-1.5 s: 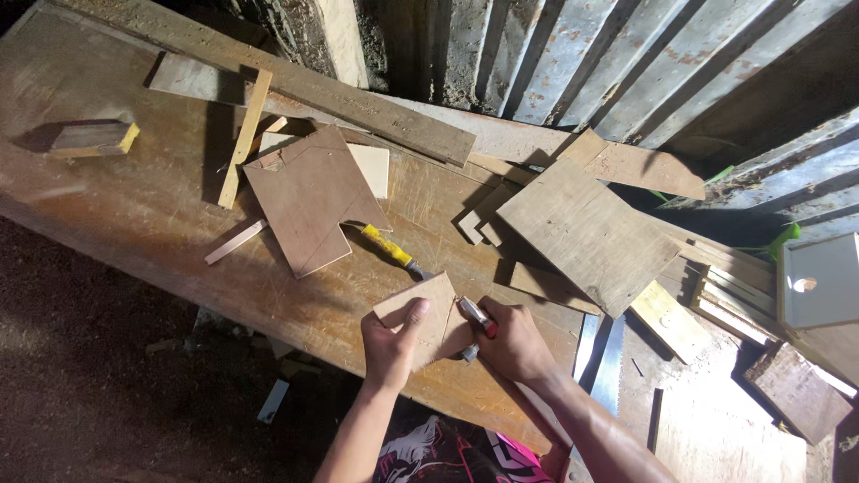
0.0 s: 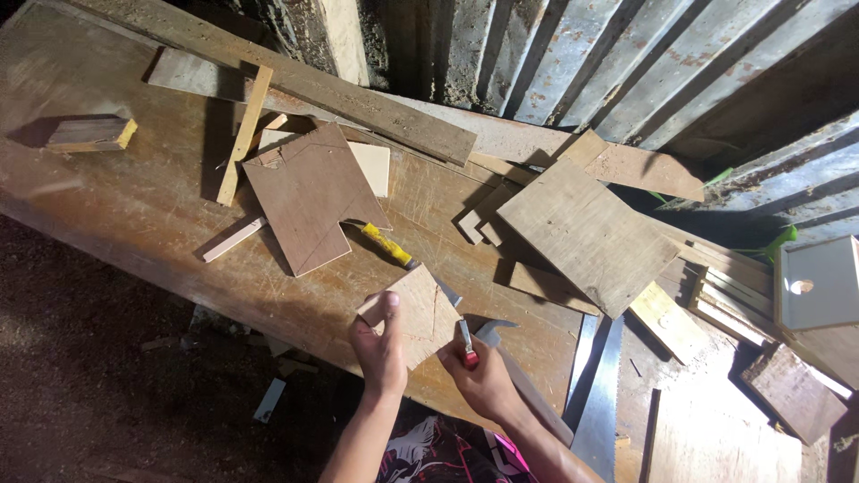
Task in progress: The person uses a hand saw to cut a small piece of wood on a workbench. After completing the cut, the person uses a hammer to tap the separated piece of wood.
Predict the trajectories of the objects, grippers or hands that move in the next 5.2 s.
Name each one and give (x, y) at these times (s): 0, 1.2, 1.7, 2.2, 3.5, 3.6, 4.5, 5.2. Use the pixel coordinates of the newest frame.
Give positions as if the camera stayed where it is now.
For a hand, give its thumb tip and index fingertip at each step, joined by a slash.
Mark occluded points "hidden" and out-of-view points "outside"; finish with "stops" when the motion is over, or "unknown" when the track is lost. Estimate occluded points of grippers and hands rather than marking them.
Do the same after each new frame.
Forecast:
small plywood piece with cut lines: (415, 314) (401, 333) (418, 355) (420, 335) (456, 298) (476, 308) (420, 302) (409, 339)
red-handled pliers: (467, 347) (465, 361) (465, 395) (456, 393) (421, 354) (434, 362) (376, 354) (367, 381)
claw hammer: (519, 378) (519, 378) (519, 378) (519, 378) (519, 378) (519, 378) (501, 367) (490, 301)
left hand: (392, 298)/(402, 298) (381, 306)/(380, 330) (394, 322)/(391, 347) (407, 312)/(408, 330) (439, 372)/(436, 362) (445, 383)/(445, 370) (380, 368)/(373, 375) (370, 399)/(358, 421)
right hand: (441, 355)/(448, 358) (476, 362)/(476, 352) (464, 395)/(471, 388) (450, 392)/(466, 397) (407, 364)/(419, 351) (420, 376)/(427, 365) (503, 393)/(514, 368) (493, 321)/(508, 313)

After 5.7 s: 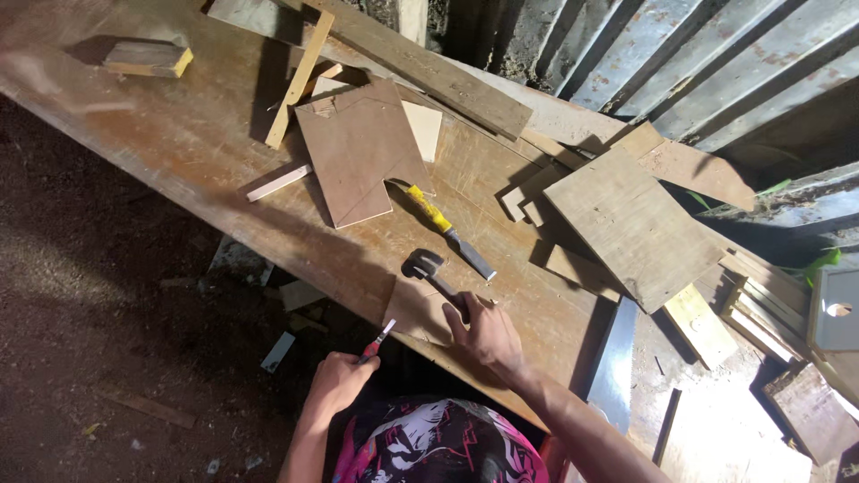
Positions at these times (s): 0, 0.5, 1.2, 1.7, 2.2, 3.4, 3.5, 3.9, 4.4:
small plywood piece with cut lines: (420, 313) (412, 316) (403, 317) (401, 317) (401, 313) stops
red-handled pliers: (374, 345) (363, 339) (354, 334) (352, 336) (352, 333) (340, 326) (341, 325) (343, 325) (334, 320)
claw hammer: (447, 291) (445, 331) (410, 319) (415, 319) (411, 323) (418, 336) (410, 336) (430, 345) (425, 331)
left hand: (376, 360)/(362, 381) (359, 357)/(343, 375) (350, 348)/(338, 358) (348, 350)/(334, 356) (349, 348)/(330, 356) (341, 332)/(327, 317) (341, 333)/(327, 317) (341, 332)/(327, 320) (335, 325)/(320, 312)
right hand: (450, 309)/(459, 310) (462, 343)/(448, 355) (408, 353)/(419, 366) (409, 357)/(420, 366) (409, 358)/(420, 371) (411, 375)/(419, 389) (405, 380)/(413, 394) (415, 383)/(424, 396) (416, 378)/(426, 394)

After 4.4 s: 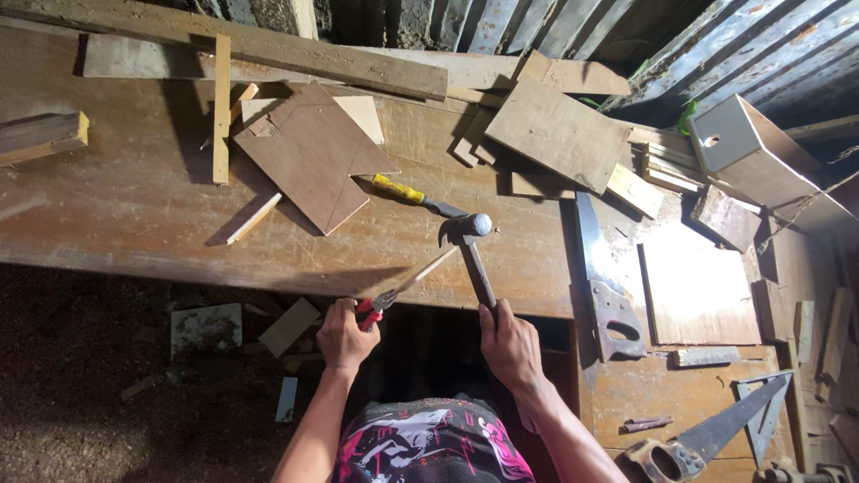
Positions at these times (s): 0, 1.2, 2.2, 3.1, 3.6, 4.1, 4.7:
small plywood piece with cut lines: (428, 271) (401, 222) (405, 243) (400, 245) (401, 243) (392, 252) (392, 252)
red-handled pliers: (372, 309) (353, 263) (371, 281) (371, 283) (372, 284) (358, 305) (322, 272)
claw hammer: (475, 266) (464, 251) (465, 257) (433, 253) (437, 257) (447, 261) (445, 262)
left hand: (375, 312)/(356, 307) (342, 284)/(327, 271) (372, 292)/(365, 306) (376, 293)/(359, 320) (380, 299)/(368, 317) (347, 308)/(362, 326) (329, 293)/(334, 317)
right hand: (483, 308)/(494, 317) (471, 290)/(478, 302) (470, 297)/(480, 285) (448, 285)/(457, 287) (450, 290)/(462, 292) (456, 284)/(462, 300) (454, 287)/(462, 299)

